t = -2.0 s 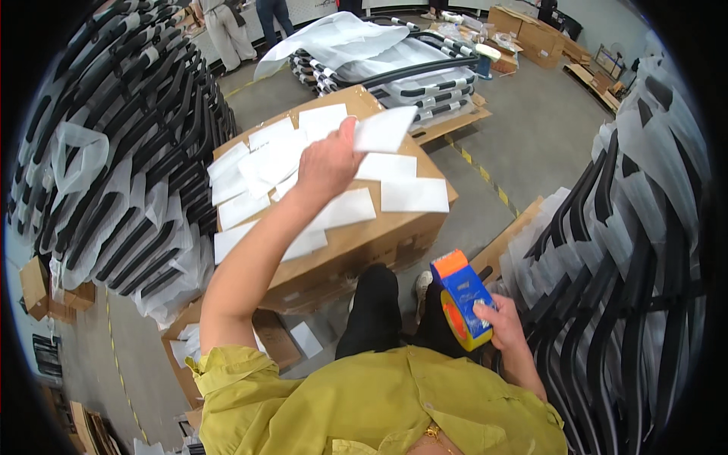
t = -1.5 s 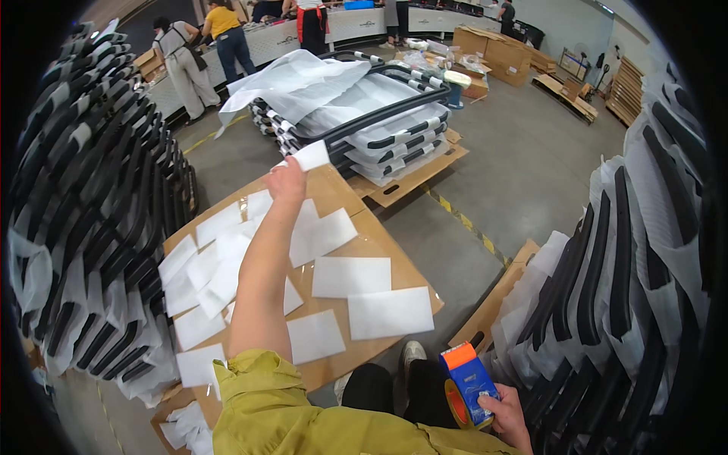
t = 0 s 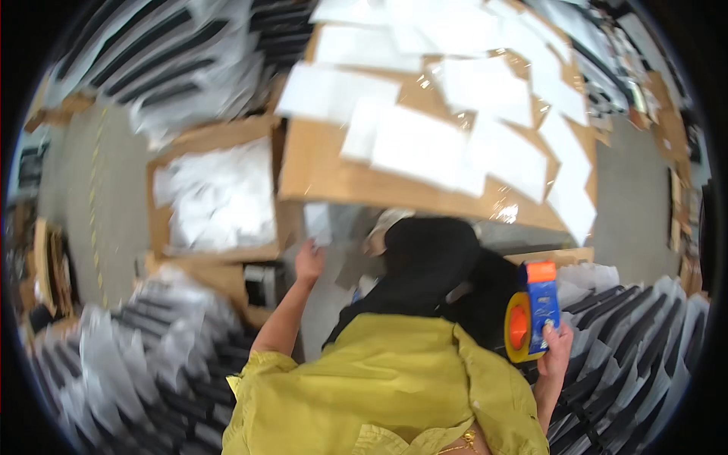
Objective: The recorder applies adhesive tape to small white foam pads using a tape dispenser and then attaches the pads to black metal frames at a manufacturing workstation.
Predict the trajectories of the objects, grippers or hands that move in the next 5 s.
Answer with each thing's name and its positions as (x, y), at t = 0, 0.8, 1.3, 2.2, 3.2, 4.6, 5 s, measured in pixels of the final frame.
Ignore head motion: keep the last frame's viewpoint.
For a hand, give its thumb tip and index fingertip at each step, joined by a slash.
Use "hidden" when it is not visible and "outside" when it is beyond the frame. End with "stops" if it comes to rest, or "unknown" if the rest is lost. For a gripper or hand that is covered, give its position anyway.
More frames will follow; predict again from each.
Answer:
blue and orange tape dispenser: (535, 309) (532, 318) (532, 303) (484, 352) (457, 355) (473, 335) (486, 309)
white foam pad: (317, 223) hidden hidden (493, 342) (491, 333) (542, 289) (551, 433)
left hand: (318, 250)/(312, 244) (330, 239)/(322, 239) (330, 242)/(323, 242) (468, 309)/(473, 284) (468, 306)/(469, 298) (528, 271)/(527, 257) (522, 391)/(533, 391)
right hand: (548, 326)/(541, 316) (541, 287)/(536, 292) (550, 282)/(541, 286) (509, 420)/(511, 400) (486, 400)/(487, 387) (501, 403)/(505, 384) (520, 359)/(509, 352)

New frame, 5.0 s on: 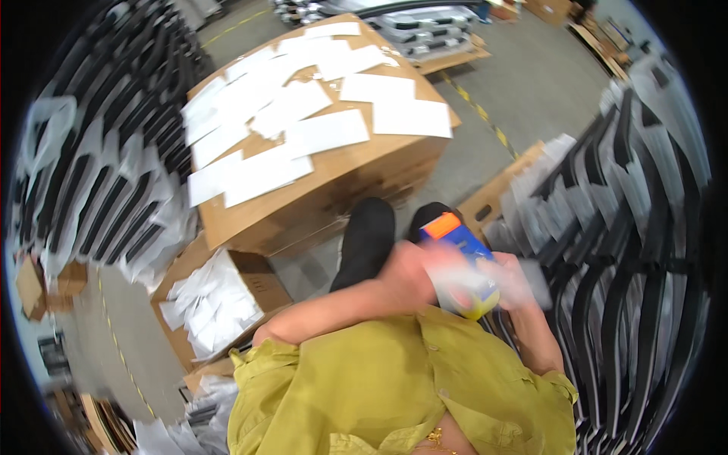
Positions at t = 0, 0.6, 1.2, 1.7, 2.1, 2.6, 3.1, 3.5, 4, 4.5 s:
blue and orange tape dispenser: (457, 256) (359, 246) (251, 300) (264, 297) (255, 312) stops
white foam pad: (489, 282) (228, 339) (279, 378) (213, 378) (116, 195) (236, 219) (138, 299) (106, 289) (184, 163) (220, 105)
left hand: (460, 277)/(468, 267) (235, 350)/(234, 340) (281, 382)/(286, 377) (224, 382)/(220, 381) (139, 221)/(142, 216) (233, 222)/(245, 225) (133, 304)/(148, 302) (102, 293)/(114, 289) (170, 162)/(189, 178) (208, 100)/(225, 120)
right hand: (477, 262)/(468, 266) (365, 289)/(370, 268) (246, 313)/(240, 303) (260, 312)/(259, 309) (388, 242)/(395, 232) (426, 239)/(420, 222) (388, 250)/(390, 246) (321, 244)/(329, 242) (436, 190)/(440, 197) (469, 201)/(469, 197)

